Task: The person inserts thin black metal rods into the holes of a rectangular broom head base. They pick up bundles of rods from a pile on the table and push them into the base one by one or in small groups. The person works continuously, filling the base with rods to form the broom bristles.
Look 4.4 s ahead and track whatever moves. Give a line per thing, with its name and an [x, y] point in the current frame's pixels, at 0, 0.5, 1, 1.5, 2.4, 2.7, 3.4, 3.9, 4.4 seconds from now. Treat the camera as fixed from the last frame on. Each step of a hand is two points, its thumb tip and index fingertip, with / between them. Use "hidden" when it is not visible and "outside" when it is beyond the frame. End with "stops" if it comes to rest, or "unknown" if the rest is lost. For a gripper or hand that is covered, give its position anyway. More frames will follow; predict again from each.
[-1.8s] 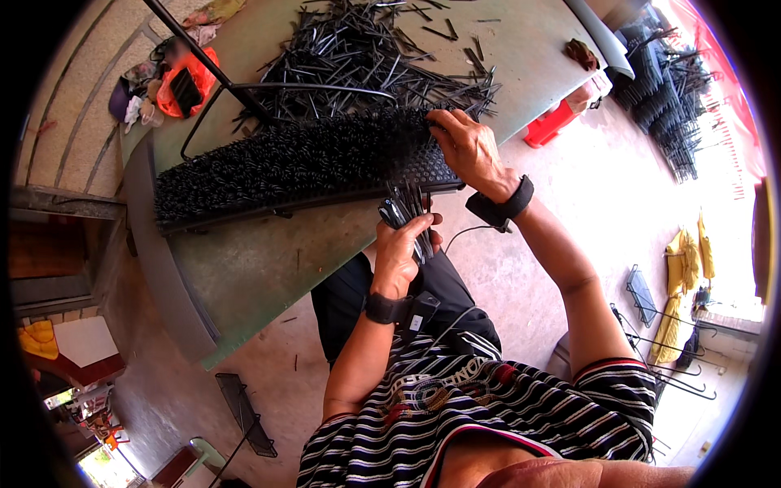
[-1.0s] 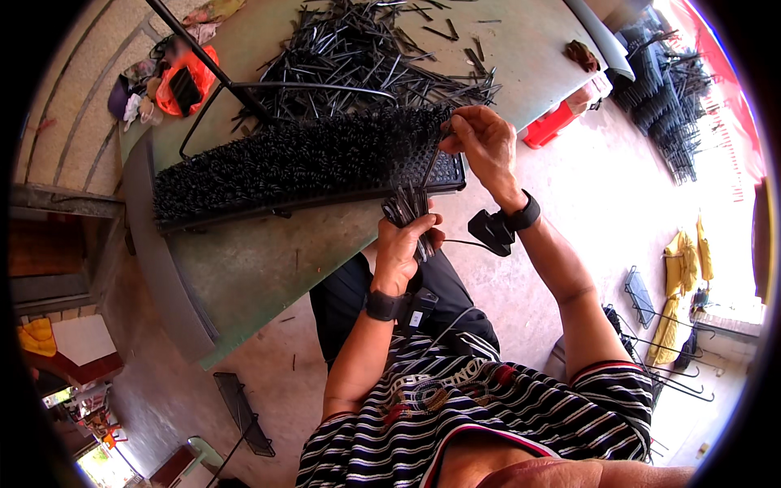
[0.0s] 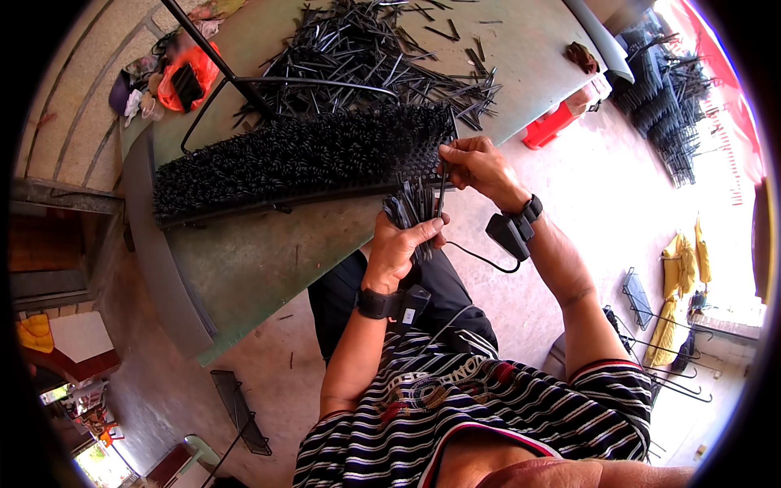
bundle of thin black rods: [414, 212] [399, 216] [398, 214] [404, 214] [406, 215] [411, 216] [407, 215] [396, 209] [391, 207]
thin black rod: [442, 190] [437, 125] hidden hidden hidden hidden hidden hidden hidden
thin black rod: hidden hidden hidden hidden [432, 211] [435, 205] [438, 186] hidden hidden
left hand: [441, 221]/[436, 205] [423, 219]/[419, 208] [423, 216]/[417, 203] [427, 216]/[423, 200] [427, 218]/[428, 203] [428, 221]/[432, 205] [431, 221]/[429, 203] [414, 203]/[409, 191] [410, 202]/[406, 192]
right hand: [442, 144]/[442, 160] [447, 111]/[451, 104] [422, 145]/[429, 145] [442, 125]/[449, 114] [425, 191]/[441, 205] [430, 177]/[442, 195] [441, 152]/[445, 164] [434, 251]/[425, 224] [427, 186]/[429, 164]

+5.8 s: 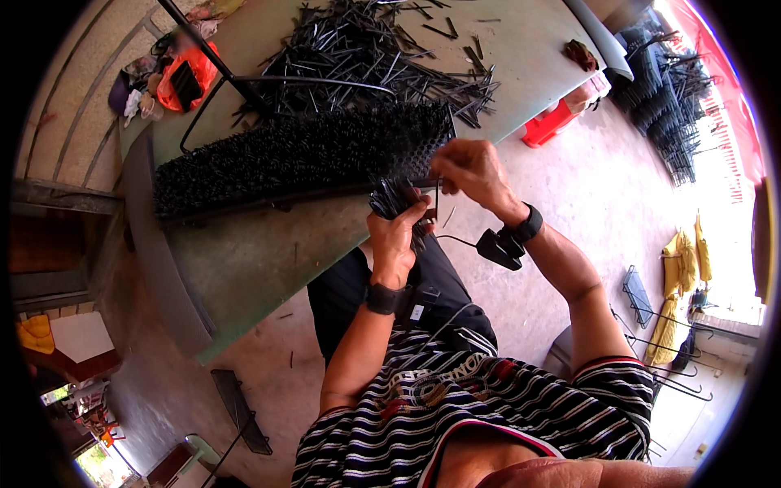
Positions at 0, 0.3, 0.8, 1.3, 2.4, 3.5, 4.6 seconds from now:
thin black rod: [437, 199] [436, 134] hidden hidden hidden hidden hidden
right hand: [436, 162]/[436, 161] [448, 126]/[451, 114] [428, 160]/[430, 156] [440, 125]/[443, 114] [444, 131]/[448, 120] [446, 131]/[443, 129] [406, 159]/[407, 153]

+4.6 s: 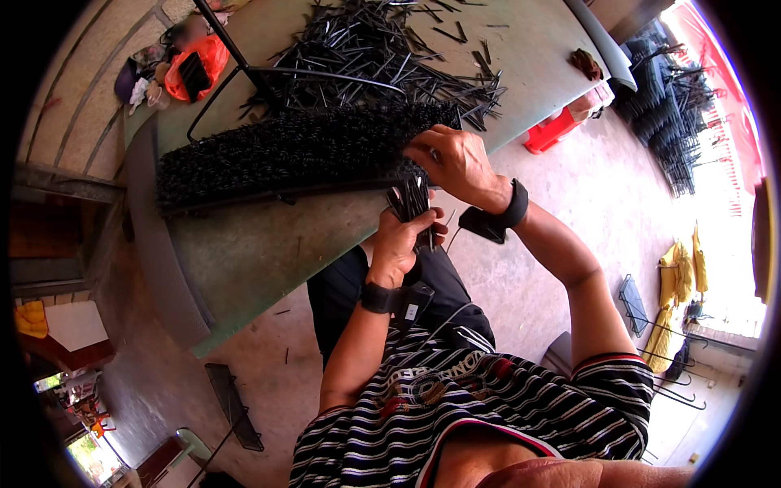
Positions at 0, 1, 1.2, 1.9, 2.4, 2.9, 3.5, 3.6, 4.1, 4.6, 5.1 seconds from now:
thin black rod: hidden hidden hidden hidden [439, 212] [434, 147] hidden hidden hidden hidden hidden
left hand: [438, 210]/[433, 195] [437, 214]/[434, 195] [437, 213]/[434, 194] [446, 214]/[440, 202] [430, 205]/[428, 198] [417, 201]/[418, 197] [417, 203]/[414, 198] [416, 200]/[416, 196] [407, 189]/[421, 184] [419, 194]/[420, 190] [419, 197]/[421, 193]
right hand: [415, 157]/[416, 151] [426, 138]/[426, 131] [421, 145]/[419, 137] [421, 196]/[434, 195] [433, 175]/[430, 183] [445, 131]/[455, 120] [422, 156]/[431, 155] [420, 176]/[430, 178] [435, 167]/[438, 157] [448, 228]/[431, 214] [446, 223]/[437, 214]

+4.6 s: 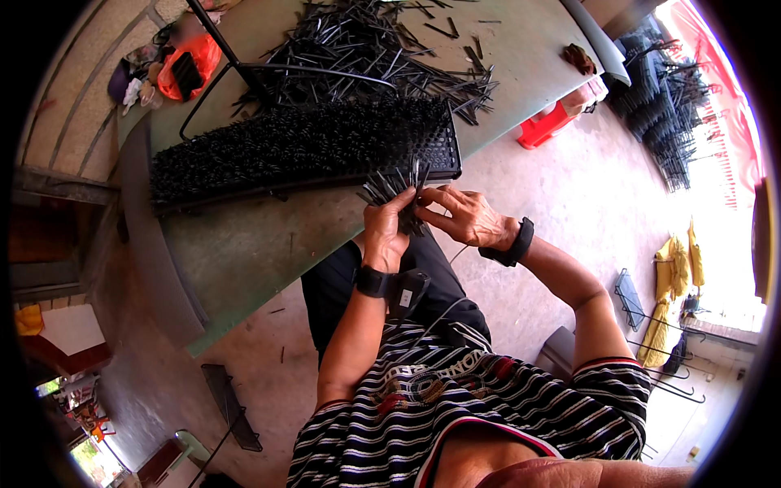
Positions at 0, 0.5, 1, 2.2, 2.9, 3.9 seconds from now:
thin black rod: hidden [434, 183] [439, 130] hidden hidden hidden
left hand: [411, 189]/[412, 184] [411, 191]/[413, 187] [412, 192]/[409, 186] [417, 196]/[408, 190] [428, 197]/[421, 185] [414, 192]/[406, 182]
right hand: [441, 222]/[423, 208] [439, 217]/[429, 207] [452, 116]/[455, 109] [442, 116]/[448, 113] [440, 143]/[438, 142] [442, 224]/[426, 215]

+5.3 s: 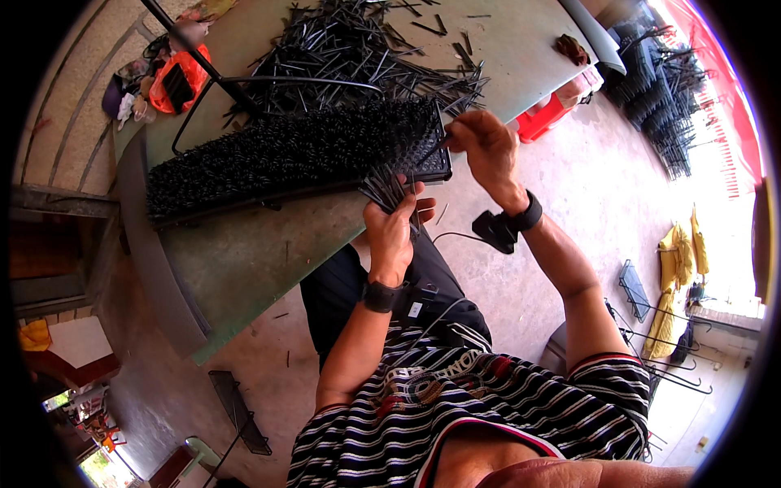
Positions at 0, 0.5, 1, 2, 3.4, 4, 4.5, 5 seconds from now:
bundle of thin black rods: [390, 194] [390, 199] [389, 197] [395, 202] [404, 202] stops
thin black rod: [431, 151] [439, 121] hidden hidden hidden hidden hidden hidden
left hand: [415, 191]/[411, 180] [411, 197]/[406, 189] [413, 197]/[406, 186] [415, 200]/[415, 198] [424, 205]/[425, 201] [427, 208]/[426, 204] [423, 205]/[423, 199] [432, 201]/[430, 197]
right hand: [455, 128]/[455, 125] [454, 106]/[454, 101] [424, 160]/[434, 163] [434, 128]/[435, 121] [426, 134]/[422, 129] [446, 119]/[444, 113] [429, 130]/[429, 122] [419, 185]/[433, 187]

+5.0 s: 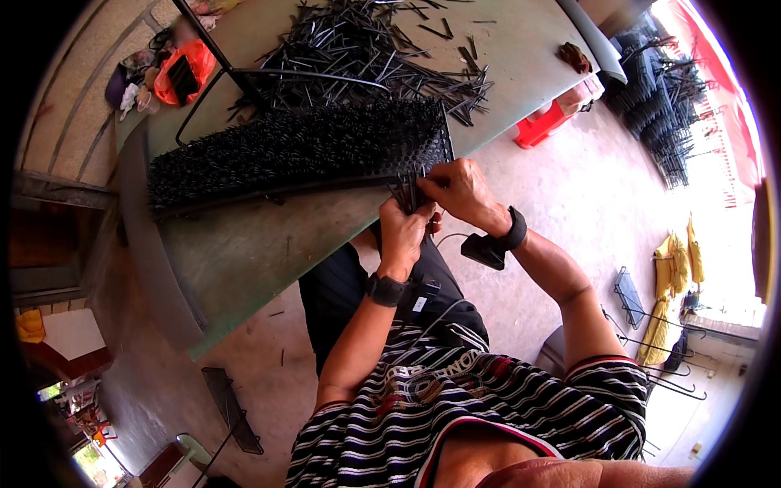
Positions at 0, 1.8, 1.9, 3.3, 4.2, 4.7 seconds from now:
thin black rod: hidden hidden hidden hidden [436, 196] [455, 117]
left hand: [434, 200]/[433, 197] [423, 201]/[426, 198] [423, 201]/[426, 198] [420, 187]/[419, 183] [430, 193]/[428, 190] [425, 193]/[421, 191]
right hand: [422, 184]/[435, 187] [446, 119]/[450, 108] [444, 121]/[446, 112] [435, 167]/[433, 164] [444, 169]/[440, 176] [464, 116]/[471, 106]

